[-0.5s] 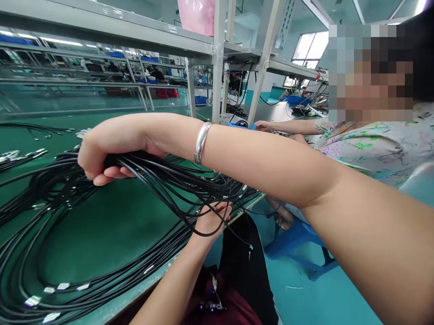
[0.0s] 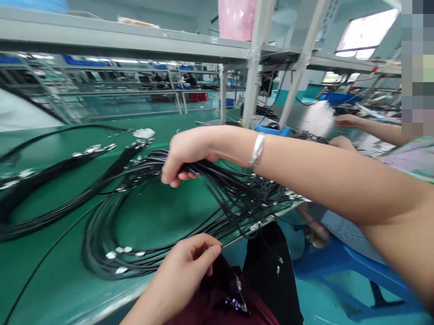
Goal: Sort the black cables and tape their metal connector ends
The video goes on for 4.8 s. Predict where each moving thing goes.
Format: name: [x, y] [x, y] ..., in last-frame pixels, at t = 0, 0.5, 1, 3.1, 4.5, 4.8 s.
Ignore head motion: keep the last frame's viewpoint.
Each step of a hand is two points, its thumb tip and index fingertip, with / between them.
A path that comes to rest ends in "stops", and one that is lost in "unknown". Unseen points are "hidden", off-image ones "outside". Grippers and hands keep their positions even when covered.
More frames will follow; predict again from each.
thick bundle of black cables: hidden [194, 185] [191, 171] [182, 210] [177, 239] [175, 240]
single black cable: [220, 246] [109, 285] hidden [153, 245] hidden hidden
left hand: [221, 242]/[220, 252] [150, 228]/[151, 239] unknown

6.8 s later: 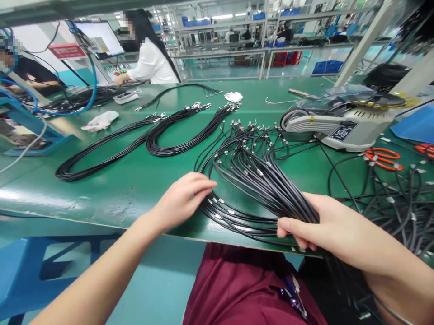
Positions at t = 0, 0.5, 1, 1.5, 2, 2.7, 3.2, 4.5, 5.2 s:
thick bundle of black cables: [304, 209] [311, 206] [331, 193] [321, 201] [315, 203] [312, 206] [300, 204] [280, 199] [276, 199]
left hand: [210, 190]/[219, 186] [258, 242]/[267, 236] [256, 246]/[265, 247] [230, 234]/[239, 228] [222, 198]/[221, 199] [230, 205]/[234, 204] [234, 199]/[236, 202] [242, 205]/[242, 208] [236, 201]/[241, 200]
right hand: [282, 224]/[284, 230] [289, 218]/[293, 223] [300, 208]/[315, 218] [294, 218]/[307, 228] [291, 221]/[301, 230] [288, 222]/[296, 230] [280, 219]/[283, 221] [267, 219]/[262, 214] [265, 218]/[267, 217]

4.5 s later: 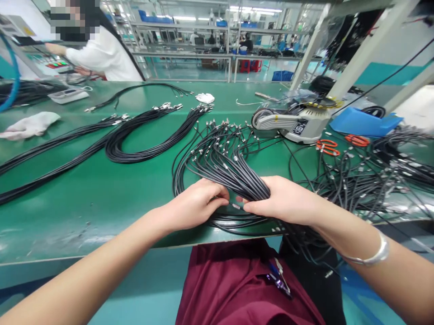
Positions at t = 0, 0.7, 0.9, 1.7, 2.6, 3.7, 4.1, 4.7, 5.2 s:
thick bundle of black cables: [259, 190] [256, 190] [256, 194] [253, 193] [277, 173] [260, 192] [256, 194] [248, 195] [250, 194]
left hand: [225, 202]/[226, 205] [219, 199]/[224, 198] [225, 197]/[230, 195] [199, 210]/[208, 207] [205, 226]/[211, 224] [198, 195]/[197, 198] [195, 203]/[194, 208] [211, 200]/[213, 205] [189, 177]/[191, 177]
right hand: [249, 210]/[245, 207] [248, 209]/[249, 209] [244, 212]/[244, 212] [240, 212]/[246, 215] [257, 192]/[266, 199] [245, 208]/[244, 212] [240, 210]/[243, 216] [237, 213]/[235, 210] [235, 210]/[240, 215]

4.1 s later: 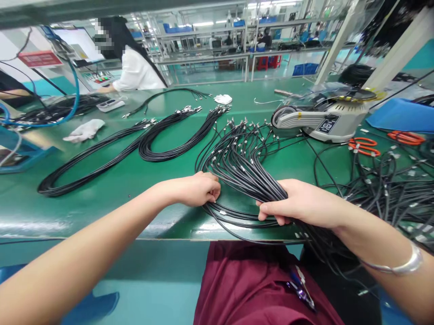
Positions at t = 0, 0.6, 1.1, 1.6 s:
left hand: [214, 199]/[213, 204] [230, 197]/[231, 201] [208, 174]/[210, 174] [222, 201]/[226, 203]
right hand: [260, 207]/[262, 214] [256, 210]/[254, 208] [254, 207]/[260, 213] [257, 203]/[264, 211]

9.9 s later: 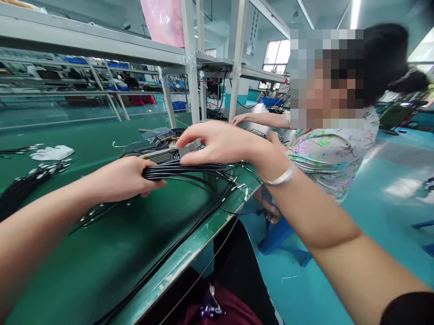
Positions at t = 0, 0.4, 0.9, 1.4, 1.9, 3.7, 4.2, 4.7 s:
thick bundle of black cables: [161, 171] [146, 162] [149, 167] [149, 168] [163, 203] [139, 197] stops
single black cable: [197, 280] [205, 274] [206, 264] [221, 272] [235, 292] [226, 263] [218, 265] [218, 262]
left hand: [165, 184]/[157, 188] [161, 174]/[144, 183] [163, 179]/[150, 184] [157, 182]/[150, 184] [160, 212]/[152, 217] [146, 201]/[141, 207] [145, 201]/[141, 209] [141, 203]/[138, 210]
right hand: [190, 135]/[191, 141] [247, 196]/[248, 206] [247, 189]/[250, 192] [242, 187]/[244, 189] [233, 214]/[235, 217] [230, 192]/[232, 194] [236, 189]/[237, 191] [232, 184]/[235, 186]

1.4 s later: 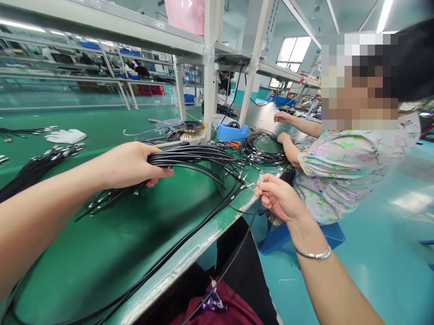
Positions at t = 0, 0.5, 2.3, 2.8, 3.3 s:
thick bundle of black cables: [163, 158] [174, 195] [150, 187] stops
single black cable: [227, 268] [238, 288] [228, 259] [220, 260] [220, 257]
left hand: [170, 173]/[162, 175] [171, 204]/[163, 208] [157, 191]/[151, 197] [156, 192]/[151, 199] [153, 193]/[149, 200]
right hand: [255, 185]/[257, 187] [243, 212]/[244, 215] [237, 189]/[238, 191] [244, 187]/[244, 189] [240, 181]/[242, 183]

